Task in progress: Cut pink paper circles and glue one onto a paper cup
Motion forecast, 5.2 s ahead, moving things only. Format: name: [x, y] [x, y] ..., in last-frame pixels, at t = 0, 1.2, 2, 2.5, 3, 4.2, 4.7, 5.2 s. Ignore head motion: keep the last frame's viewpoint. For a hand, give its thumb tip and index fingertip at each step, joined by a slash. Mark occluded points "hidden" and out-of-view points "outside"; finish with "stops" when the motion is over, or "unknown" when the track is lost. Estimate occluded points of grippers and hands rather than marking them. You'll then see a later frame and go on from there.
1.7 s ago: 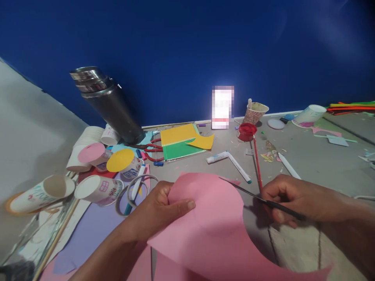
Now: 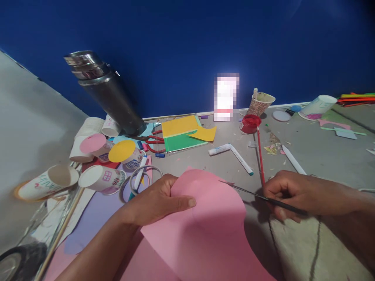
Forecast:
black-handled scissors: [267, 198] [269, 207] [269, 212] [268, 213] [266, 214] [264, 219] stops
pink paper sheet with curved cutouts: [204, 229] [207, 242] [208, 252] [208, 255] [209, 260] [212, 270] [213, 275] [214, 278]
left hand: [197, 204]/[192, 206] [201, 214]/[191, 219] [200, 222]/[197, 226] [200, 222]/[194, 225] [202, 228]/[195, 232] [202, 235]/[194, 239] [204, 238]/[197, 241] [204, 240]/[198, 244]
right hand: [271, 213]/[285, 220] [280, 219]/[288, 227] [280, 228]/[292, 234] [278, 226]/[289, 235] [276, 228]/[287, 235] [272, 232]/[290, 232] [271, 227]/[287, 221] unknown

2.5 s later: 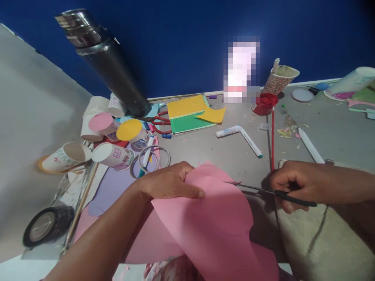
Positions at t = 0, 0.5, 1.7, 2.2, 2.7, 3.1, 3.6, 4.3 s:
black-handled scissors: [274, 192] [272, 193] [269, 197] [268, 199] [270, 200] [271, 201] [252, 177] [291, 139]
pink paper sheet with curved cutouts: [213, 223] [214, 227] [216, 236] [217, 239] [217, 242] [217, 242] [232, 239] [218, 182]
left hand: [206, 196]/[199, 199] [208, 201]/[201, 205] [208, 207]/[199, 210] [209, 210]/[203, 213] [209, 212]/[203, 215] [210, 213]/[203, 215] [229, 204]/[219, 200] [200, 134]/[200, 124]
right hand: [283, 204]/[293, 212] [280, 205]/[291, 212] [276, 209]/[294, 210] [275, 204]/[293, 201] unknown

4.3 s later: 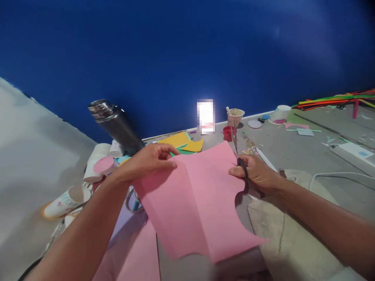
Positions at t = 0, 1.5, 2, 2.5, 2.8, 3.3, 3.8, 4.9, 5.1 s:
black-handled scissors: [239, 159] [227, 195] [226, 202] [221, 197] [220, 196] [221, 196] [223, 197] [226, 198] [226, 199]
pink paper sheet with curved cutouts: [196, 199] [170, 195] [163, 193] [168, 195] [168, 196] [168, 198] [169, 197] [170, 199] [170, 202]
left hand: [179, 165]/[180, 157] [180, 190]/[189, 199] [171, 186]/[191, 205] [177, 188]/[199, 197] [180, 189]/[203, 194] [181, 188]/[205, 198] [180, 191]/[201, 199] [184, 192]/[201, 197] [183, 192]/[201, 194]
right hand: [227, 173]/[232, 170] [226, 211]/[236, 221] [221, 214]/[238, 228] [219, 201]/[233, 221] [219, 200]/[231, 220] [219, 201]/[232, 220] [220, 207]/[236, 219] [223, 205]/[240, 220] [224, 208]/[238, 221]

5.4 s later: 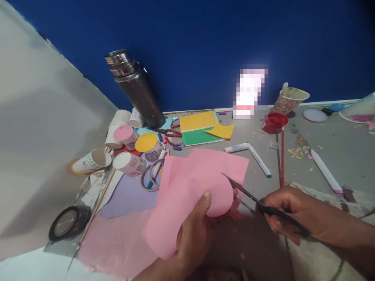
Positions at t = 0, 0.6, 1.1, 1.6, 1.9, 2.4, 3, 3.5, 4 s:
black-handled scissors: [262, 206] [264, 207] [264, 210] [265, 212] [265, 213] [265, 215] [265, 218] [267, 219] [266, 221]
pink paper sheet with curved cutouts: [192, 193] [194, 193] [194, 196] [195, 195] [195, 196] [196, 197] [196, 198] stops
left hand: [213, 189]/[231, 190] [212, 194]/[231, 189] [213, 200]/[239, 205] [213, 202]/[239, 210] [215, 203]/[242, 221] [217, 206]/[244, 224] [215, 213]/[245, 227] [213, 215]/[243, 232] [210, 218]/[235, 259]
right hand: [265, 221]/[277, 235] [265, 223]/[278, 235] [268, 225]/[281, 238] [268, 225]/[283, 242] [267, 225]/[286, 242] [267, 228]/[291, 244] [266, 232]/[287, 247] [267, 237]/[291, 248] [267, 240]/[295, 249]

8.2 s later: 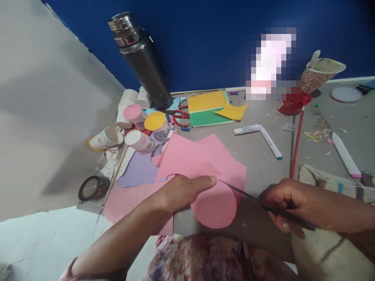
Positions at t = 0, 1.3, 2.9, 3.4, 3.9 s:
black-handled scissors: [266, 206] [269, 197] [268, 194] [270, 197] hidden
pink paper sheet with curved cutouts: [205, 170] [238, 155] [226, 153] [223, 154] [225, 156]
left hand: [204, 182]/[213, 186] [217, 150]/[199, 177] [211, 151]/[192, 166] [212, 155]/[194, 169] [217, 156]/[194, 169]
right hand: [278, 219]/[281, 235] [263, 220]/[273, 230] [276, 210]/[280, 226] [271, 213]/[280, 227] unknown

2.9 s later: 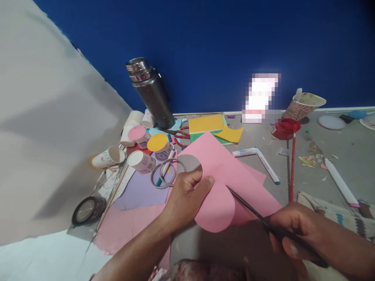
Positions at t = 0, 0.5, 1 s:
left hand: [212, 176]/[192, 192] [213, 181]/[195, 195] [217, 182]/[195, 196]

